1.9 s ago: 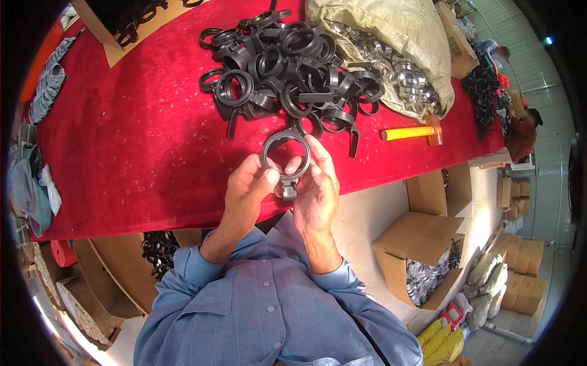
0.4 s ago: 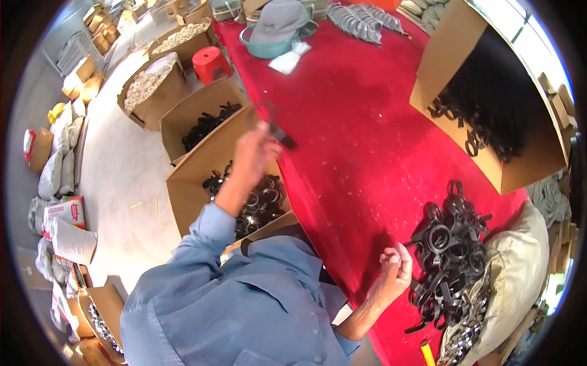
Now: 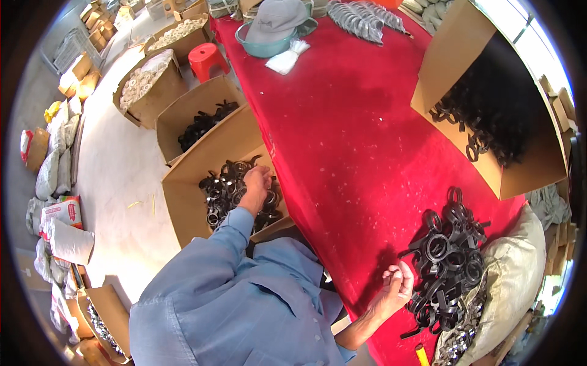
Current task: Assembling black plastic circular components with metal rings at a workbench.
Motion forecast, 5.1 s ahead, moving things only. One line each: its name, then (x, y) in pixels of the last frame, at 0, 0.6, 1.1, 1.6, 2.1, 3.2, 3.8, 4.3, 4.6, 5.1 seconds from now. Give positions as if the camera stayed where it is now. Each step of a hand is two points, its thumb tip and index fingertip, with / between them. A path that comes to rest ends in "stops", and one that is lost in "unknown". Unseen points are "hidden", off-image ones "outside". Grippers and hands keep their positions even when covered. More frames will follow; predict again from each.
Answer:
small bunch of black plastic rings: hidden hidden hidden (453, 103) (439, 133) (414, 138) (395, 179) stops
small tangle of black plastic rings: hidden hidden hidden hidden hidden (444, 96) (407, 113) (400, 111) (404, 117) (402, 119)
large bunch of black plastic rings: hidden hidden hidden hidden hidden hidden (462, 125) (445, 134) (443, 153) (439, 157)
left hand: (262, 167)/(265, 166) (342, 115)/(344, 104) (458, 117)/(464, 87) (452, 106)/(451, 78) (439, 136)/(443, 130) (431, 114)/(434, 114) (405, 142)/(418, 122) (400, 134)/(407, 106) (402, 135)/(407, 108) (407, 137)/(409, 112)
right hand: (400, 271)/(402, 264) (389, 252)/(406, 235) (379, 251)/(389, 239) (367, 259)/(378, 246) (379, 254)/(384, 244) (378, 254)/(382, 245) (490, 178)/(498, 171) (448, 116)/(461, 118) (446, 144)/(446, 136) (475, 142)/(483, 139)

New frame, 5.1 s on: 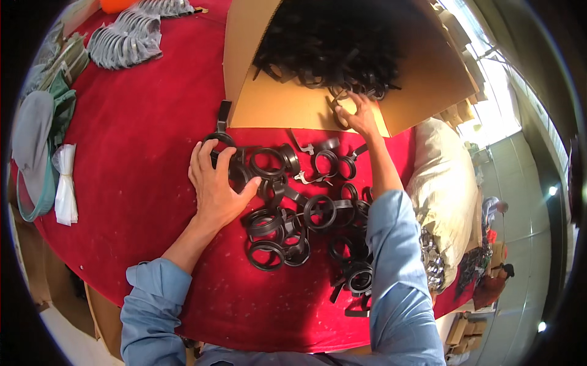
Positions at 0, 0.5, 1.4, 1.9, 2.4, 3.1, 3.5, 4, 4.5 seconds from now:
small tangle of black plastic rings: (229, 162) (232, 158) (249, 191) (248, 201) stops
large bunch of black plastic rings: (307, 183) (306, 194) (320, 234) stops
black plastic ring with tab: hidden hidden hidden (390, 237) (408, 269) (380, 319) (371, 327) (370, 328) (365, 326)
black plastic ring with tab: hidden hidden hidden (377, 266) (397, 296) (377, 342) (370, 346) stops
black plastic ring with bent tab: hidden hidden (328, 348) (328, 348) (333, 326) (350, 323) hidden hidden hidden
black plastic ring with tab: hidden hidden (334, 316) (334, 316) (338, 295) hidden hidden hidden hidden
left hand: (250, 181)/(233, 150) (253, 180)/(240, 152) (264, 194)/(263, 168) (316, 352)/(329, 324) (334, 314)/(340, 309) (336, 319)/(346, 305) (347, 337)/(349, 330) (357, 347)/(356, 338) (354, 346)/(358, 332)
right hand: (338, 107)/(347, 94) (305, 190)/(307, 179) (337, 177)/(339, 170) (396, 246)/(405, 228) (420, 279)/(424, 261) (396, 327)/(398, 308) (390, 331)/(388, 308) (389, 336)/(384, 303) (395, 339)/(381, 301)

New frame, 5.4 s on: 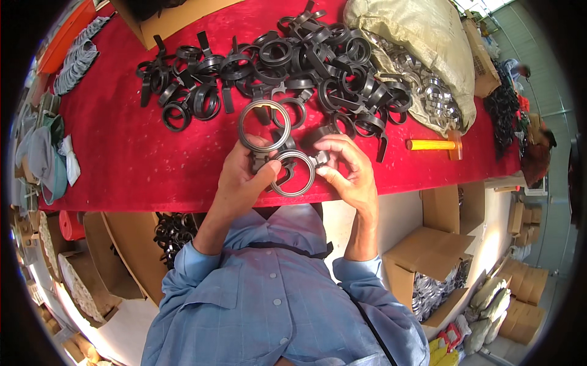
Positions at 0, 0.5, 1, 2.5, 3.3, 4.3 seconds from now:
black plastic ring with tab: (264, 125) (264, 126) (268, 126) (298, 97) (308, 101) (274, 54)
black plastic ring with tab: (292, 173) (294, 166) hidden (338, 120) (360, 119) (356, 125)
left hand: (275, 164)/(268, 147) (277, 165)/(268, 147) (280, 164)/(273, 146) (306, 131)/(302, 116) (309, 135)/(304, 128) (238, 75)/(225, 45)

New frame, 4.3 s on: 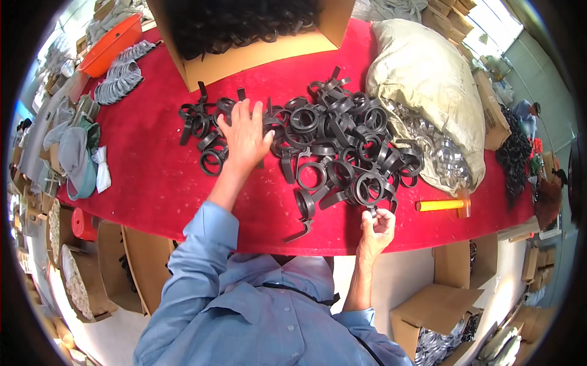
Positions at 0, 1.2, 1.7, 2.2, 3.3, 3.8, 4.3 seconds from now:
black plastic ring with tab: (370, 188) (363, 188) (363, 187) (377, 192) (385, 185) (396, 164) (359, 197)
black plastic ring with tab: hidden (250, 107) (268, 121) (306, 161) (341, 201) (352, 178) (351, 200)
black plastic ring with tab: hidden (241, 117) (266, 142) (271, 176) (289, 213) (279, 210) (277, 206)
black plastic ring with tab: hidden (268, 92) (264, 198) hidden (261, 208) stops
left hand: (271, 135)/(262, 107) (244, 113)/(239, 97) (271, 119)/(260, 105) (289, 145)/(303, 133) (320, 201)/(338, 170) (308, 197)/(320, 176) (287, 167)/(318, 167)
right hand: (364, 213)/(377, 211) (359, 211)/(370, 209) (360, 211)/(370, 209) (362, 214)/(373, 210) (356, 210)/(364, 202) (364, 187)/(372, 180) (319, 216)/(329, 205)

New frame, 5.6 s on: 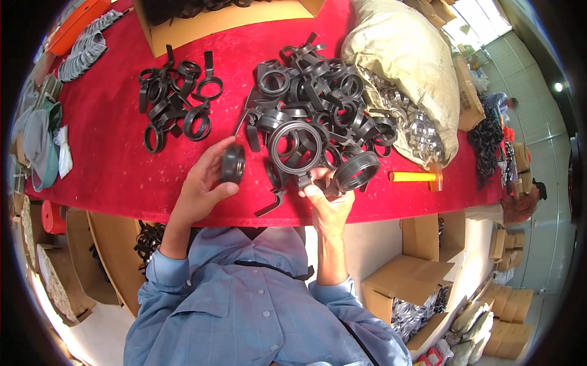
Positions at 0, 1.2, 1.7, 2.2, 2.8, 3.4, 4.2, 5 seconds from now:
black plastic ring with tab: (358, 171) (335, 159) (354, 150) (341, 161) (288, 166) (303, 171) (298, 174) (317, 167)
black plastic ring with tab: (295, 147) (274, 136) (300, 117) (295, 104) stops
black plastic ring with tab: (196, 124) (196, 124) (199, 123) (190, 132) (224, 166) (245, 162) (248, 158) (251, 136)
interlocked black plastic rings: (163, 126) (163, 126) (163, 126) (173, 141) (185, 142) stops
left hand: (241, 191)/(231, 140) (242, 141)/(259, 126) (193, 133)/(183, 123) (182, 134)/(186, 140) (194, 136)/(199, 163) (213, 134)/(223, 160) (213, 136)/(226, 165) (258, 206)/(252, 216)
right hand: (306, 189)/(322, 180) (287, 181)/(296, 164) (308, 162)/(317, 150) (299, 163)/(303, 166) (259, 191)/(262, 167) (268, 197)/(275, 177) (263, 198)/(272, 183) (306, 187)/(295, 184)

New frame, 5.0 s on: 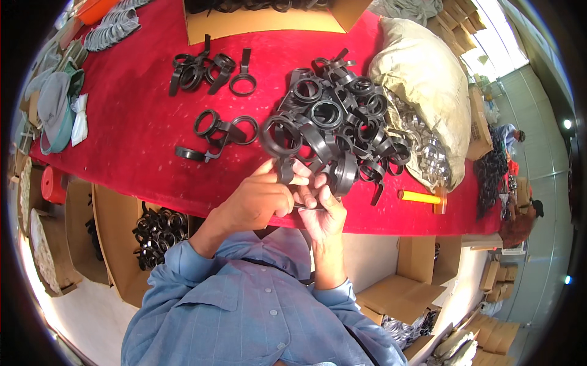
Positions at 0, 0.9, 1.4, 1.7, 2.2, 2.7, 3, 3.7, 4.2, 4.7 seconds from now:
black plastic ring with tab: (344, 174) (335, 175) (343, 178) (341, 186) (354, 202) (348, 203) (348, 198) (194, 118) hidden hidden
black plastic ring with tab: (281, 136) (313, 144) (312, 143) (292, 154) (296, 148) (306, 145) (278, 200) stops
left hand: (282, 203)/(277, 212) (228, 168)/(235, 157) (255, 168)/(253, 132) (287, 157)/(285, 153) (295, 150)/(292, 149) (245, 146)/(244, 116) (221, 149)/(209, 129) (244, 137)/(230, 132) (247, 135)/(235, 126) (235, 137)/(222, 137)
right hand: (331, 190)/(321, 187) (311, 188)/(312, 178) (316, 187)/(322, 173) (313, 193)/(316, 183) (338, 200)/(344, 199) (334, 203)/(338, 204) (332, 199)/(337, 202) (172, 144)/(180, 128) (146, 146)/(137, 123) (257, 147)/(256, 94)

